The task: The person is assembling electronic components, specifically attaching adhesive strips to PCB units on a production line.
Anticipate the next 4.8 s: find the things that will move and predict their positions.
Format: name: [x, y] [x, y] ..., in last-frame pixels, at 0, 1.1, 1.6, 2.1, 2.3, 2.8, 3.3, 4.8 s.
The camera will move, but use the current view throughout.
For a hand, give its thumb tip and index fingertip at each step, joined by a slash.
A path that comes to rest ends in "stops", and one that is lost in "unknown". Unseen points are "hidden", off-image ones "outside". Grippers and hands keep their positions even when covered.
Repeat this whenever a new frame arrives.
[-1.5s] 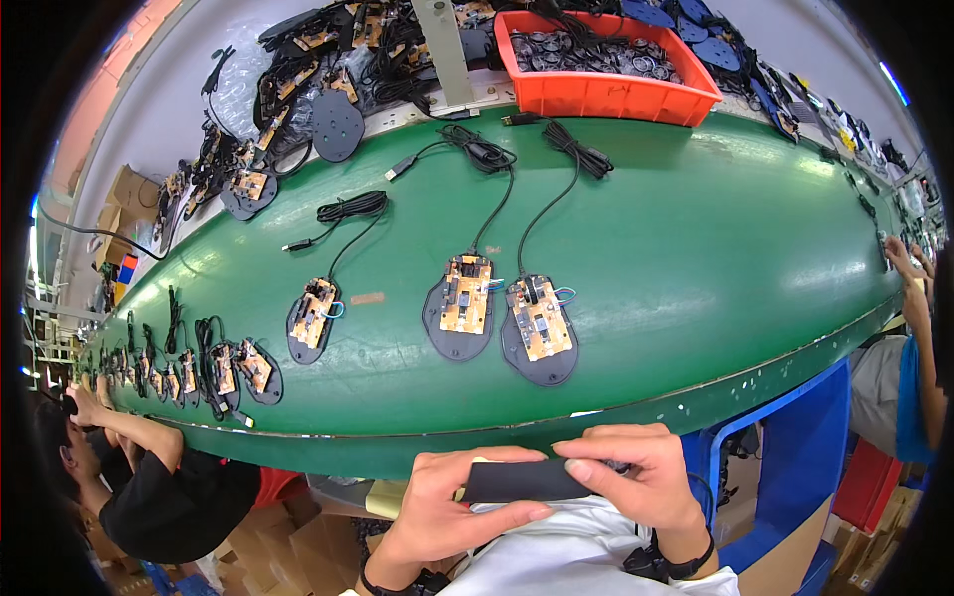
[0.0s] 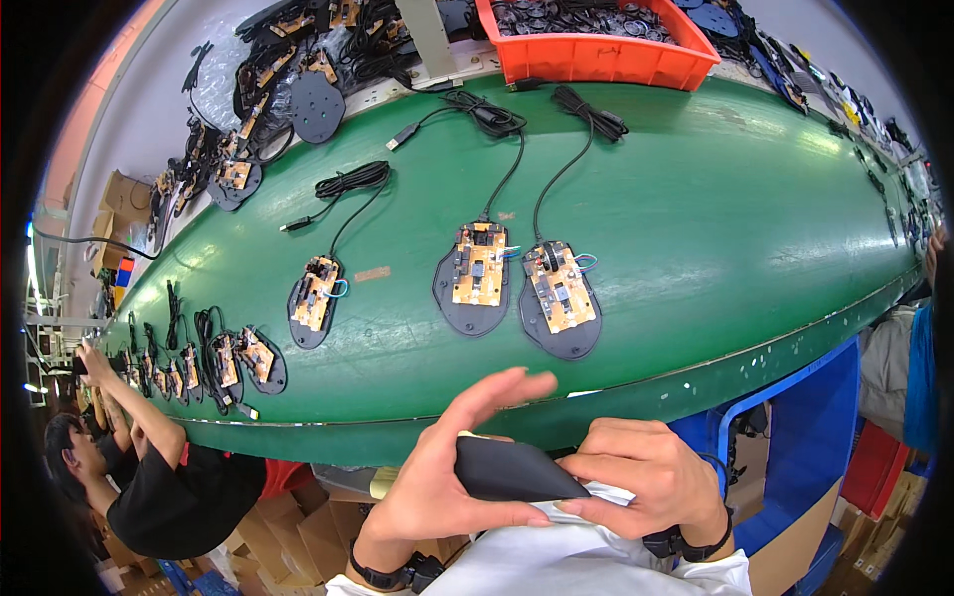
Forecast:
black adhesive strip sheet with yellow backing: [516, 471] [498, 475] [484, 466] [459, 453] [474, 447] [494, 458] [489, 471] [572, 416]
small black adhesive strip: hidden hidden hidden [560, 438] [593, 401] hidden hidden [569, 330]
left hand: [545, 500]/[518, 370] [522, 512]/[515, 372] [508, 507]/[502, 369] [486, 476]/[447, 369] [480, 467]/[487, 436] [507, 496]/[518, 455] [512, 517]/[527, 464] [583, 453]/[563, 407]
right hand: [564, 507]/[562, 470] [567, 509]/[564, 501] [543, 501]/[534, 481] [574, 439]/[571, 434] [600, 421]/[603, 415] [515, 500]/[509, 481] [518, 492]/[512, 475] [586, 327]/[587, 310]

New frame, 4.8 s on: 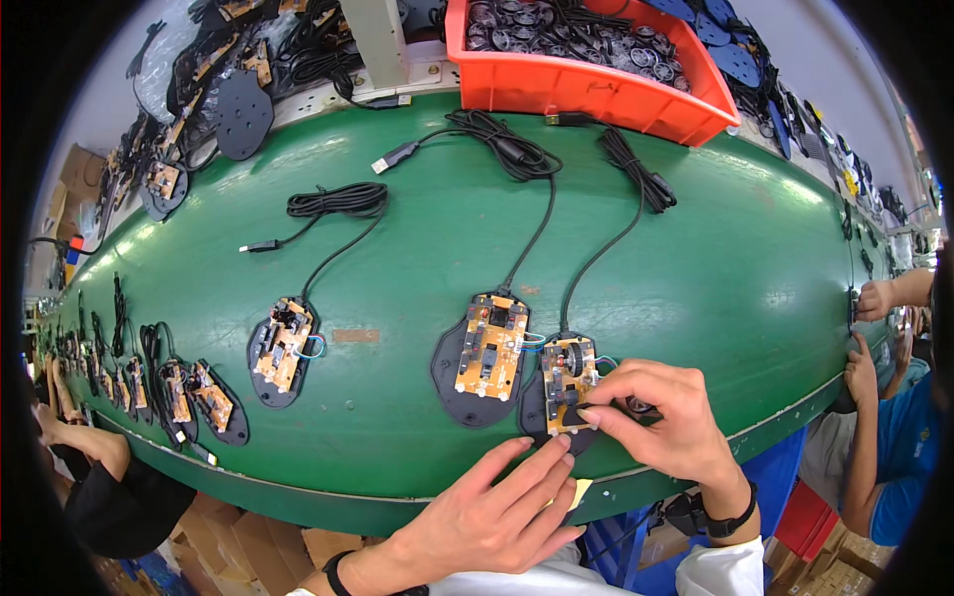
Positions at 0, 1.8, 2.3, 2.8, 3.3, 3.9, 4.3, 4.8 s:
black adhesive strip sheet with yellow backing: [566, 495] [569, 507] [479, 516] [482, 527] [471, 531] [457, 537] [380, 549] [368, 566]
wired mouse base with PCB: [563, 387] [574, 396] [605, 411] hidden hidden hidden [626, 414] [626, 414]
wired mouse base with PCB: [483, 358] [483, 358] [475, 381] [470, 422] [477, 423] [483, 425] [481, 434] [481, 434]
small black adhesive strip: [574, 416] [583, 408] hidden hidden hidden hidden [617, 446] [617, 446]
black scroll wheel: [638, 404] [654, 409] [672, 406] [521, 406] [493, 391] [489, 405] stops
black scroll wheel: hidden hidden hidden hidden hidden hidden [481, 564] outside
left hand: [575, 527]/[558, 487] [576, 515]/[564, 477] [493, 497]/[480, 457] [491, 539]/[476, 507] [484, 537]/[472, 507] [447, 549]/[450, 511] [404, 582]/[390, 529] [393, 590]/[380, 551]
right hand: [590, 414]/[596, 398] [604, 419]/[640, 345] [623, 414]/[657, 346] [519, 421]/[499, 360] [507, 409]/[500, 370] [510, 422]/[517, 355] [426, 550]/[420, 523] [424, 581]/[413, 562]

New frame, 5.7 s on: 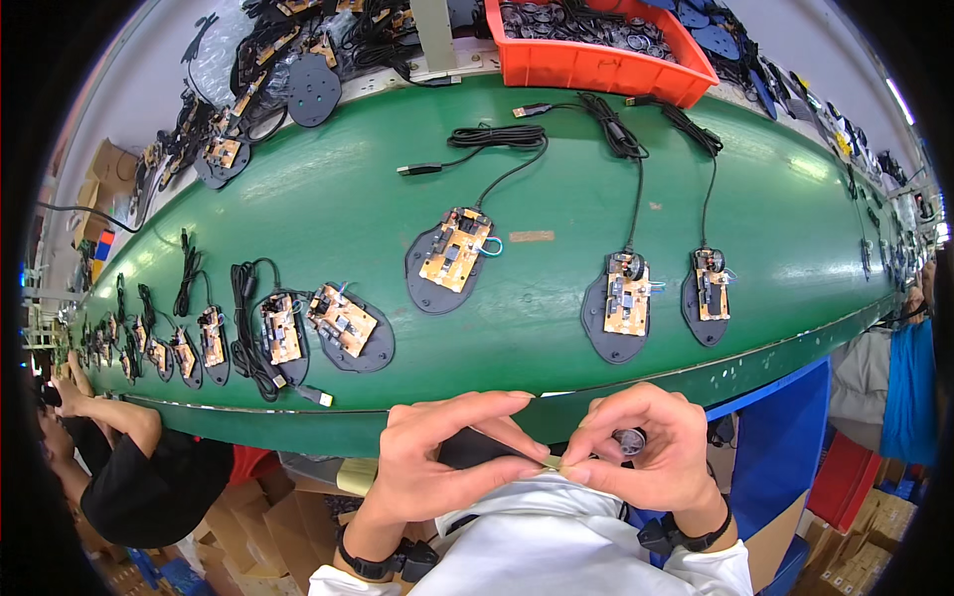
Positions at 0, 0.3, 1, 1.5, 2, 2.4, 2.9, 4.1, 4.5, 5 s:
black adhesive strip sheet with yellow backing: [484, 450] [481, 450] [506, 428] [622, 426] [614, 416] [610, 422] [603, 428] [442, 456] [435, 466] [429, 458]
small black adhesive strip: hidden hidden [528, 427] [661, 318] [629, 320] [627, 317] [632, 318] [623, 318] stops
black scroll wheel: [630, 441] [624, 442] hidden hidden [685, 341] [680, 347] hidden [547, 472] [534, 469] [526, 467]
left hand: [532, 469]/[529, 392] [528, 458]/[516, 374] [505, 407]/[504, 362] [604, 440]/[608, 423] [597, 401]/[595, 391] [599, 399]/[587, 390] [600, 398]/[592, 387] [453, 461]/[449, 446] [458, 468]/[448, 462] [451, 460]/[447, 447]
right hand: [568, 472]/[580, 423] [558, 460]/[573, 432] [545, 444]/[541, 434] [670, 318]/[675, 309] [636, 324]/[641, 311] [634, 327]/[638, 312] [643, 320]/[676, 267] [478, 457]/[486, 441] [472, 461]/[477, 446] [466, 457]/[477, 446]

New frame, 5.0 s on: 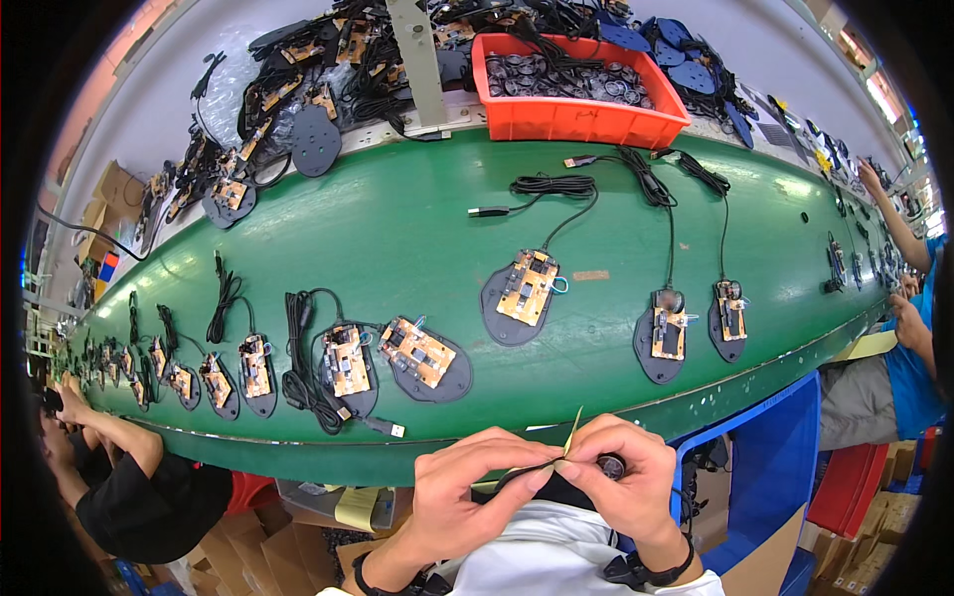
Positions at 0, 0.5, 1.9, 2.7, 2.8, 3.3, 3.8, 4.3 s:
black adhesive strip sheet with yellow backing: [522, 472] [526, 457] [511, 425] [541, 461] stops
small black adhesive strip: hidden [527, 463] [599, 374] [549, 338] stops
black scroll wheel: [611, 466] hidden hidden [609, 341] [609, 341] [608, 344] [611, 343] [605, 349]
left hand: [544, 472]/[544, 457] [518, 443]/[529, 440] [507, 375]/[496, 375] [551, 422]/[528, 411] [551, 422]/[528, 411] [550, 417]/[524, 408] stops
right hand: [555, 468]/[566, 455] [543, 467]/[554, 464] [624, 370]/[637, 372] [562, 341]/[568, 332] stops

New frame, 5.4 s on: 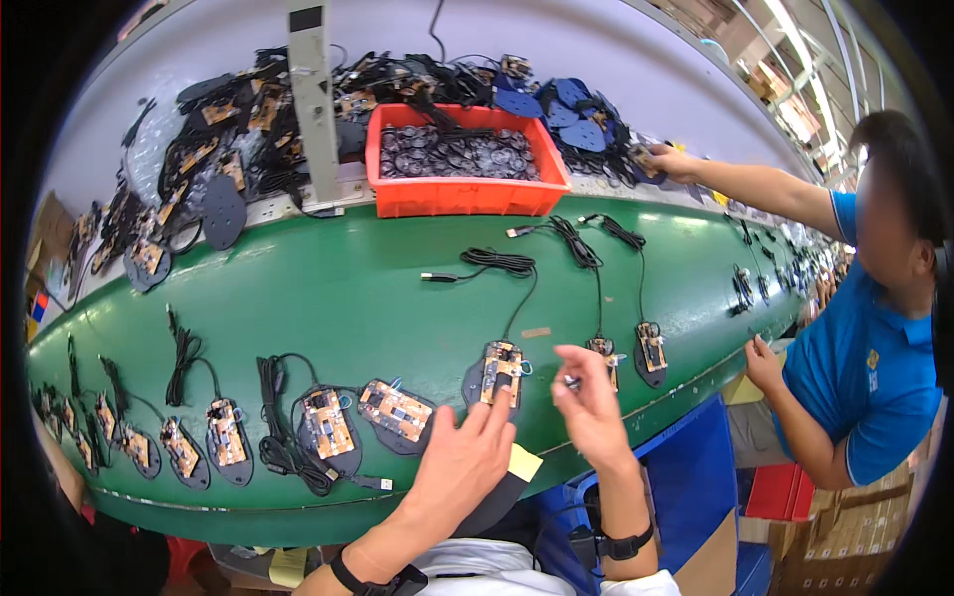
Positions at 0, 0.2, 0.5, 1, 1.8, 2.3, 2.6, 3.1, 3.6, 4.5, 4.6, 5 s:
black adhesive strip sheet with yellow backing: [501, 492] [499, 491] [470, 511] [389, 499] [402, 501] [398, 503] [402, 517] [363, 510] [354, 513] [292, 504] [276, 501] [335, 506]
wired mouse base with PCB: [650, 353] [650, 353] [650, 353] [650, 353] [650, 353] [650, 353] [618, 332] [647, 374] [672, 557] hidden hidden hidden
wired mouse base with PCB: [602, 362] [602, 362] [602, 362] [602, 362] [602, 362] [602, 362] [612, 370] [627, 384] [668, 562] hidden hidden hidden
wired mouse base with PCB: [495, 377] [488, 376] [494, 383] [494, 383] [497, 386] [499, 385] [499, 385] [609, 381] [662, 563] hidden hidden hidden
wired mouse base with PCB: [398, 414] [398, 414] [398, 414] [336, 389] [365, 391] [370, 393] [365, 393] [378, 391] [378, 391] [402, 363] [413, 374] [461, 302]
wired mouse base with PCB: [328, 429] [328, 429] [328, 429] [281, 412] [292, 398] [293, 397] [288, 401] [311, 386] [323, 376] stops
black scroll wheel: [571, 383] [563, 369] [528, 351] [521, 346] [511, 347] [516, 355] [516, 355] hidden hidden hidden hidden hidden
left hand: [494, 443]/[487, 434] [489, 443]/[490, 429] [471, 468]/[455, 462] [379, 455]/[362, 455] [397, 449]/[380, 452] [392, 455]/[373, 460] [398, 475]/[378, 480] [338, 456]/[326, 461] [326, 453]/[318, 459] [256, 457]/[247, 462] [242, 450]/[232, 455] [327, 439]/[312, 437]
right hand: [545, 393]/[551, 351] [568, 361]/[557, 343] [533, 351]/[525, 329] [522, 356]/[524, 334] [521, 364]/[510, 337] [619, 282]/[657, 267] [524, 294]/[569, 252] [677, 339]/[685, 314] [707, 522]/[717, 507] [390, 385]/[394, 328] [407, 382]/[397, 331] [455, 390]/[438, 373]

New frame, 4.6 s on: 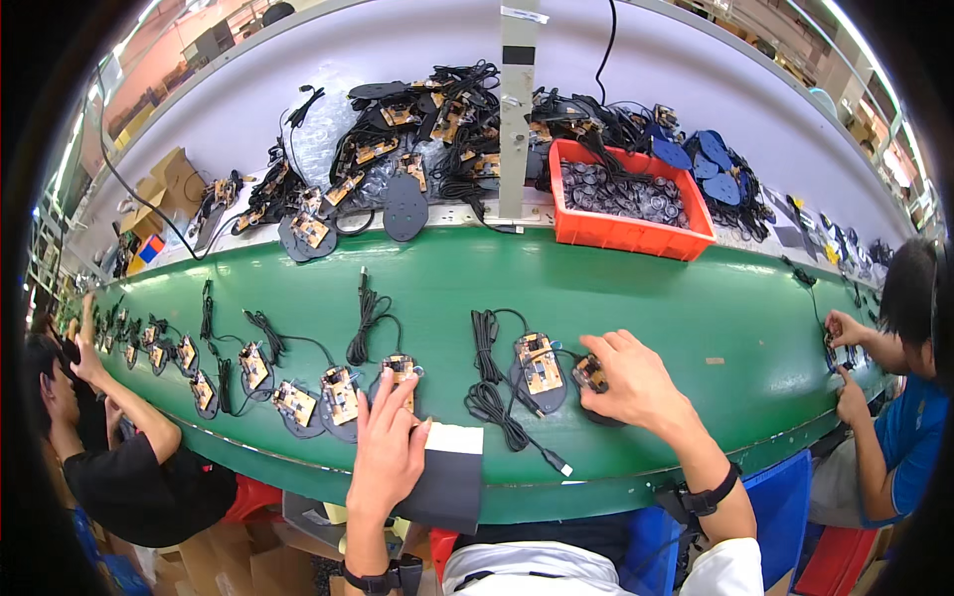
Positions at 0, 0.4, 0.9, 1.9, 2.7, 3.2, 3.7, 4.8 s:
black adhesive strip sheet with yellow backing: [447, 477] [511, 485] [492, 492] [546, 518] [528, 529] [565, 515] [561, 499] [558, 531]
wired mouse base with PCB: [595, 383] [648, 328] [629, 359] [629, 379] [613, 434] [630, 323] stops
wired mouse base with PCB: [538, 371] [538, 371] [538, 371] [557, 377] [544, 416] [545, 423] [548, 402] [529, 413]
left hand: [423, 428]/[414, 432] [518, 427]/[506, 423] [485, 454]/[472, 455] [572, 464]/[558, 450] [539, 497]/[527, 489] [554, 498]/[547, 482] [552, 460]/[542, 449] [563, 497]/[543, 492]
right hand: [591, 389]/[588, 346] [637, 397]/[627, 382] [630, 401]/[624, 391] [616, 356]/[636, 337] [578, 351]/[586, 339] [612, 192]/[611, 183] [613, 206]/[620, 200] [668, 384]/[671, 383]

